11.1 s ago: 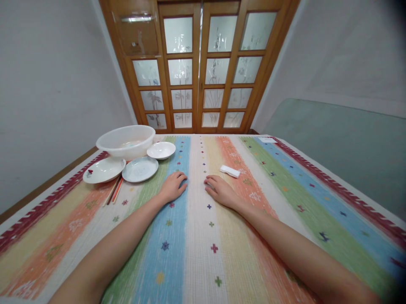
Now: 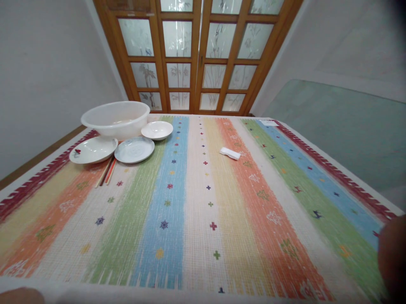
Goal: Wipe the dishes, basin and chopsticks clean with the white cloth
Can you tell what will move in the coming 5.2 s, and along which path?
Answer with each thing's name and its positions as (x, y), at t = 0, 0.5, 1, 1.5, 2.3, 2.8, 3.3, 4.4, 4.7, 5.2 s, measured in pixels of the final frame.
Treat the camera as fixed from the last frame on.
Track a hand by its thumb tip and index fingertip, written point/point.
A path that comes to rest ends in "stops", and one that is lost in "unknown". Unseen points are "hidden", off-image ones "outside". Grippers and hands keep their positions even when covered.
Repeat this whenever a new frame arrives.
pale blue plate: (134, 151) (134, 151) (134, 151) (134, 151) (134, 151) (134, 151) (134, 151) (178, 156) (199, 150) (204, 154)
folded white cloth: (230, 154) (230, 154) (230, 154) (230, 154) (230, 154) (230, 154) (225, 150) (220, 147) (212, 141) (206, 137)

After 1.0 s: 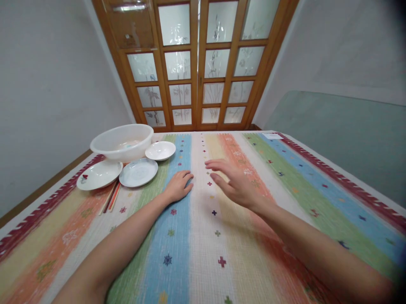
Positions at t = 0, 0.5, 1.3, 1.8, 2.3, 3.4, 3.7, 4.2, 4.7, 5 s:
pale blue plate: (138, 173) (138, 173) (138, 173) (138, 173) (138, 173) (180, 179) (200, 171) (206, 176) (205, 176) (199, 175)
folded white cloth: (234, 172) (234, 172) (234, 172) (234, 172) (227, 169) (222, 167) (213, 162) (207, 158) (188, 169) (195, 159)
left hand: (191, 185)/(193, 178) (193, 189)/(192, 175) (189, 190)/(187, 174) (180, 184)/(181, 180) (127, 184)/(122, 185) (167, 187)/(168, 179) (189, 177)/(189, 170) (192, 178)/(195, 167) (187, 171)/(189, 164) (183, 169)/(186, 161)
right hand: (211, 179)/(205, 168) (205, 186)/(203, 176) (203, 192)/(203, 176) (211, 182)/(209, 176) (232, 173)/(229, 170) (227, 169)/(223, 169) (220, 167)/(216, 164) (213, 162)/(211, 161) (192, 173)/(189, 171) (199, 164)/(197, 164)

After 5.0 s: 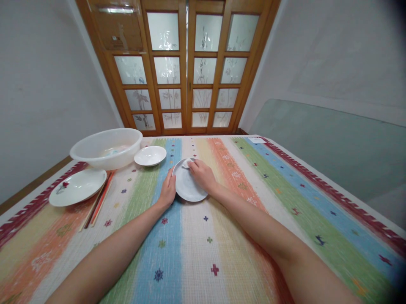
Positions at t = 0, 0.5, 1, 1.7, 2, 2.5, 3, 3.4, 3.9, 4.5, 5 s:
pale blue plate: (191, 181) (193, 182) (193, 185) (191, 179) (180, 174) (193, 185) (186, 178) (184, 177) (183, 176) (197, 188) (185, 178)
folded white cloth: (187, 164) (188, 163) (189, 164) (175, 175) (177, 186) (188, 165) (188, 167) (184, 174) (176, 188) (182, 171) (176, 192)
left hand: (174, 175)/(177, 167) (175, 177)/(178, 168) (176, 179)/(178, 170) (171, 176)/(174, 167) (161, 172)/(163, 164) (176, 178)/(179, 169) (168, 174)/(170, 166) (165, 174)/(168, 166) (164, 174)/(167, 167) (177, 178)/(181, 170) (166, 175)/(168, 167)
right hand: (190, 170)/(189, 169) (191, 168)/(190, 168) (192, 169)/(190, 167) (178, 185)/(174, 183) (182, 191)/(182, 191) (191, 172)/(189, 171) (191, 174)/(191, 174) (189, 178)/(188, 178) (183, 191)/(178, 191) (188, 174)/(185, 173) (181, 198)/(179, 197)

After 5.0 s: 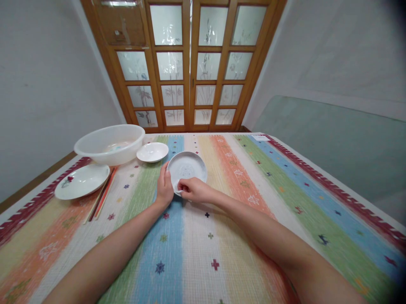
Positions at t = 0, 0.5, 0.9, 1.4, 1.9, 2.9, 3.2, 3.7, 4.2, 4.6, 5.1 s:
pale blue plate: (187, 174) (191, 178) (195, 182) (183, 171) (195, 180) (187, 173) (181, 171) (181, 172) (180, 171) (190, 180) (180, 172)
folded white cloth: (178, 188) (197, 160) (179, 171) (192, 172) (178, 171) (173, 181) (184, 165) (180, 167) (186, 178) (184, 165) (171, 185)
left hand: (168, 171)/(170, 163) (173, 171)/(177, 165) (176, 173)/(180, 167) (165, 168)/(168, 162) (175, 172)/(179, 165) (166, 170)/(170, 165) (162, 169)/(166, 165) (162, 169)/(166, 164) (161, 168)/(165, 164) (174, 172)/(178, 166) (160, 168)/(164, 164)
right hand: (182, 194)/(180, 193) (202, 166)/(199, 165) (181, 181)/(180, 180) (199, 174)/(197, 174) (182, 179)/(179, 178) (177, 188)/(173, 184) (187, 178)/(184, 171) (184, 182)/(180, 171) (188, 179)/(190, 180) (190, 175)/(184, 165) (175, 194)/(170, 188)

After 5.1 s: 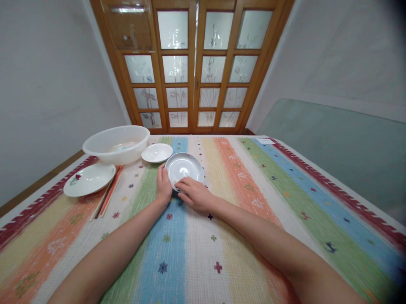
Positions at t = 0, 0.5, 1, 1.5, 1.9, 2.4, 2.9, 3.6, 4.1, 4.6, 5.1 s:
pale blue plate: (184, 173) (184, 172) (197, 180) (181, 168) (182, 165) (180, 172) (190, 167) (194, 169) (192, 167) (192, 170) (188, 170)
folded white cloth: (175, 186) (195, 171) (180, 170) (188, 180) (188, 175) (187, 179) (210, 153) (210, 151) (182, 171) (188, 164) (187, 164)
left hand: (165, 169)/(169, 165) (166, 168)/(170, 166) (176, 171)/(180, 168) (164, 165)/(166, 163) (167, 163)/(168, 161) (166, 162)/(176, 163) (181, 173)/(181, 163) (191, 180)/(191, 171) (193, 182)/(191, 179) (193, 183)/(191, 179) (186, 173)/(187, 169)
right hand: (179, 195)/(174, 189) (198, 174)/(196, 173) (184, 184)/(179, 174) (189, 187)/(189, 182) (193, 179)/(193, 176) (188, 186)/(189, 182) (210, 154)/(210, 158) (213, 155)/(209, 150) (192, 177)/(182, 170) (196, 171)/(188, 162) (196, 172)/(188, 164)

